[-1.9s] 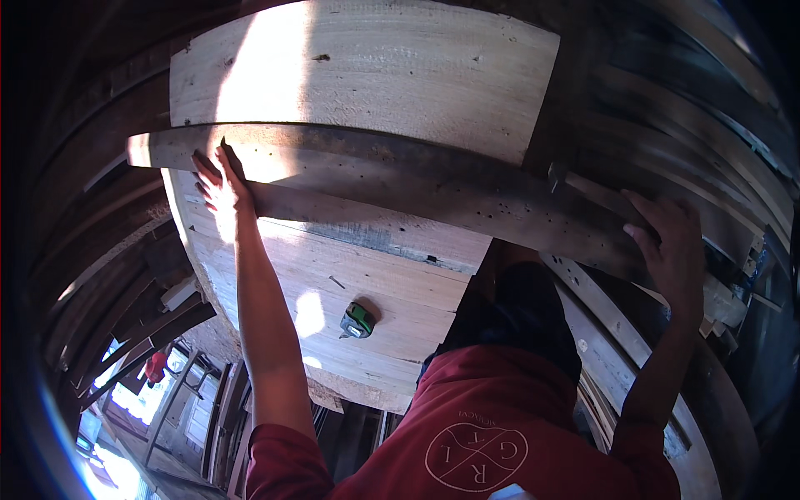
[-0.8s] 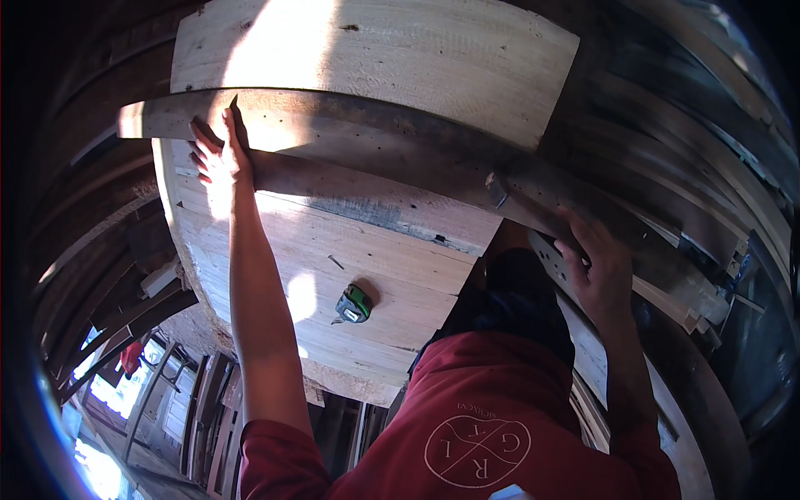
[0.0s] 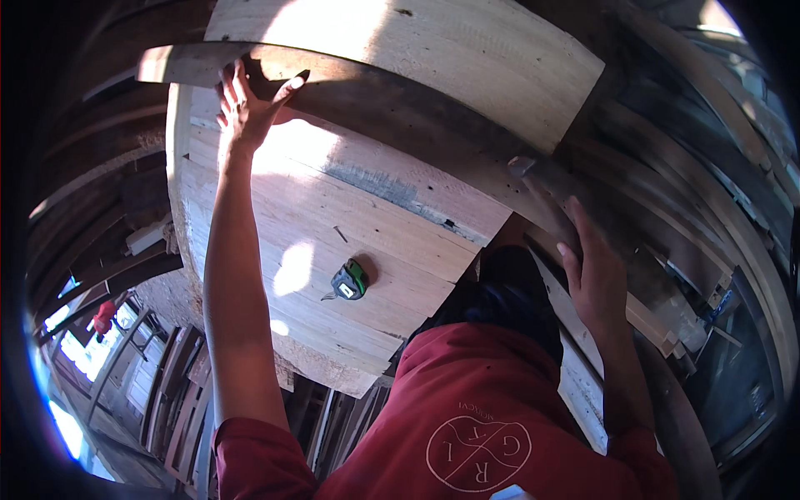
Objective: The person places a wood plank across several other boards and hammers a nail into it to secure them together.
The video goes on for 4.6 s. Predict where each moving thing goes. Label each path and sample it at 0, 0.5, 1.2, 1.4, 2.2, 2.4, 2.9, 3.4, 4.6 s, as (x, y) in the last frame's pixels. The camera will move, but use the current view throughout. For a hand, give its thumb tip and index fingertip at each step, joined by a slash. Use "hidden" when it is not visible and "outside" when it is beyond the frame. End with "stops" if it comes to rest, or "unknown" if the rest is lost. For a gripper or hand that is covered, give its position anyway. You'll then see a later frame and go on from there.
hammer with wooden handle: (546, 203) (555, 187) (554, 203) (527, 177) (566, 176) (567, 150) (560, 107) (447, 52) (347, 38)
small metal nail: (341, 234) (341, 234) (341, 234) (341, 234) (341, 234) (341, 234) (278, 165) (221, 98) (218, 72)
left hand: (298, 86)/(236, 61) (302, 86)/(240, 59) (306, 84)/(240, 59) (313, 82)/(246, 53) (307, 92)/(254, 79) (315, 182)/(295, 183) (348, 242)/(338, 242) (239, 105)/(238, 104) (236, 81)/(230, 81)
right hand: (563, 245)/(573, 202) (567, 237)/(569, 203) (558, 236)/(565, 202) (556, 229)/(551, 190) (576, 221)/(586, 176) (571, 201)/(580, 169) (562, 165)/(572, 142) (461, 102)/(472, 83) (356, 72)/(363, 41)

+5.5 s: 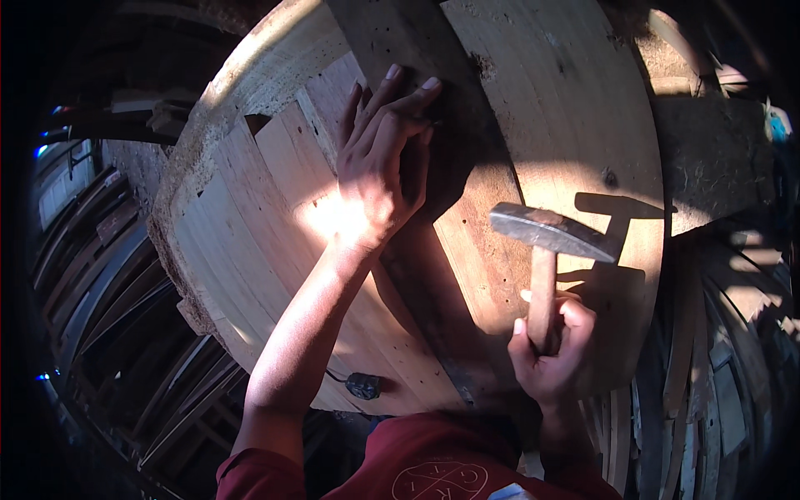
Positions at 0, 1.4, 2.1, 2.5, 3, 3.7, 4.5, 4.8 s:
hammer with wooden handle: (544, 275) (482, 265) (489, 254) (489, 200) (484, 184) (471, 169) (497, 183) (520, 193)
small metal nail: (432, 125) (412, 121) (431, 130) (432, 131) (429, 130) hidden hidden hidden
left hand: (423, 127)/(422, 125) (405, 129)/(400, 116) (431, 145)/(425, 131) (434, 146)/(424, 133) (433, 144)/(425, 131) (436, 142)/(425, 129) (435, 143)/(425, 131) (445, 153)/(394, 97)
right hand: (517, 324)/(551, 302) (472, 317)/(494, 288) (473, 307)/(501, 280) (499, 259)/(492, 217) (508, 259)/(504, 216) (504, 251)/(497, 187) (512, 248)/(507, 204) (515, 262)/(515, 214)

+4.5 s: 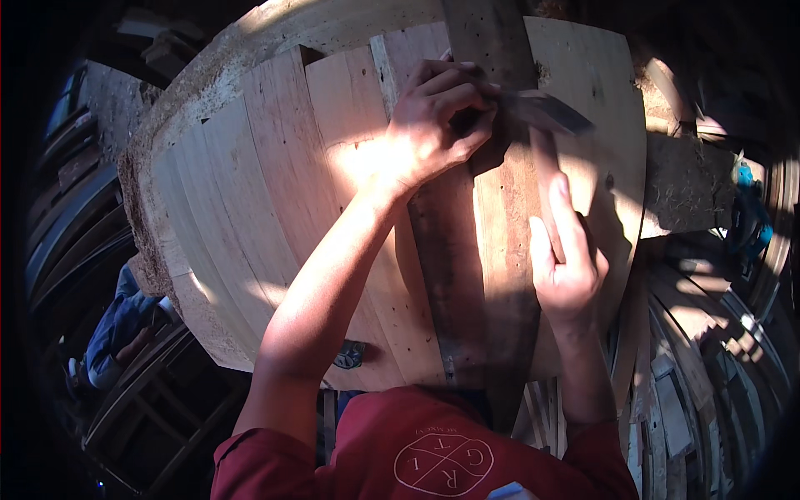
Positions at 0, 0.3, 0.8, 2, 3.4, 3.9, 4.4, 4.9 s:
hammer with wooden handle: (546, 162) (574, 170) (537, 149) (540, 64) (573, 85) (555, 90) (536, 126) (613, 190)
left hand: (487, 123)/(483, 111) (494, 133)/(473, 75) (498, 132)/(475, 69) (525, 155)/(462, 42) (513, 170)/(474, 46) unknown
right hand: (543, 216)/(556, 178) (555, 222)/(575, 181) (552, 210)/(555, 161) (584, 83)/(568, 59) (590, 173)/(571, 118) (587, 174)/(569, 117) (593, 175)/(589, 120) (590, 245)/(607, 212)

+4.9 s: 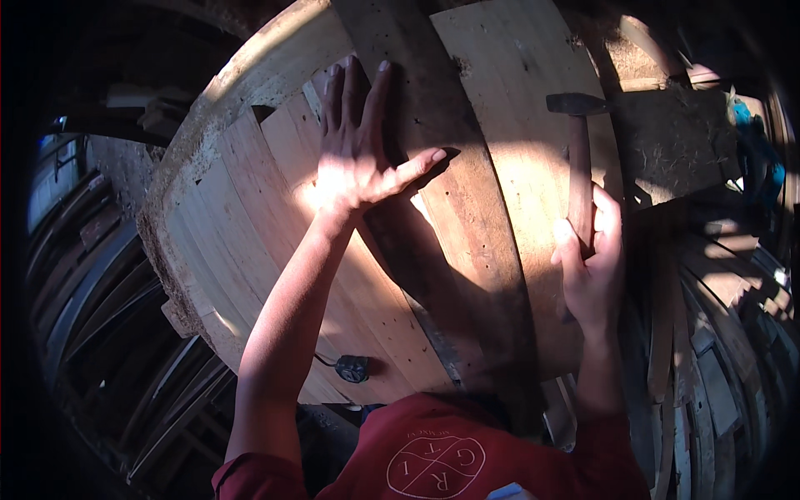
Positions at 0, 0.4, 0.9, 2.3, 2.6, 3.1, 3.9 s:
hammer with wooden handle: (580, 162) (565, 192) (622, 239) (462, 345) (460, 345) (457, 283) (543, 332)
left hand: (445, 161)/(390, 67) (418, 207)/(404, 91) (406, 193)/(400, 86) (479, 310)/(506, 261) (475, 304)/(505, 259) (304, 320)/(280, 302) (300, 354)/(283, 354)
right hand: (565, 228)/(580, 189) (553, 251)/(571, 217) (606, 293)/(626, 279) (468, 402)/(481, 391) (471, 401)/(483, 393) (453, 366)/(468, 349) (515, 404)/(534, 393)

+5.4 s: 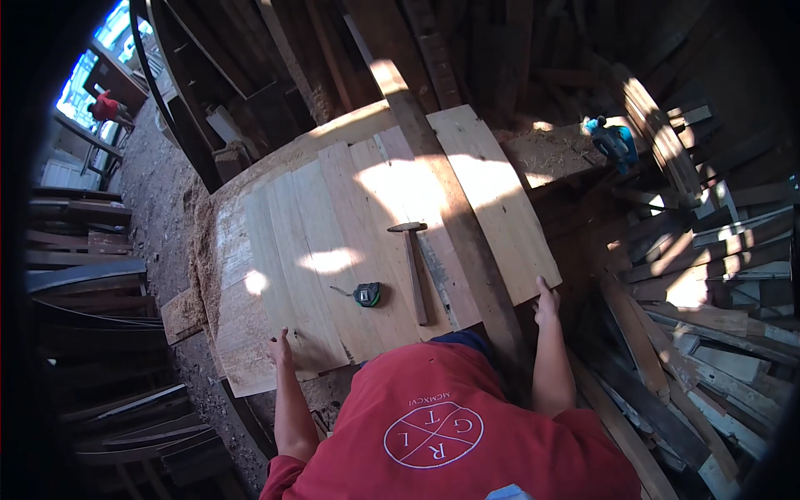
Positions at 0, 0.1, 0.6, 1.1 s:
right hand: (538, 275)/(543, 279) (538, 275)/(540, 279) (542, 266)/(544, 268) (557, 252)/(577, 250)

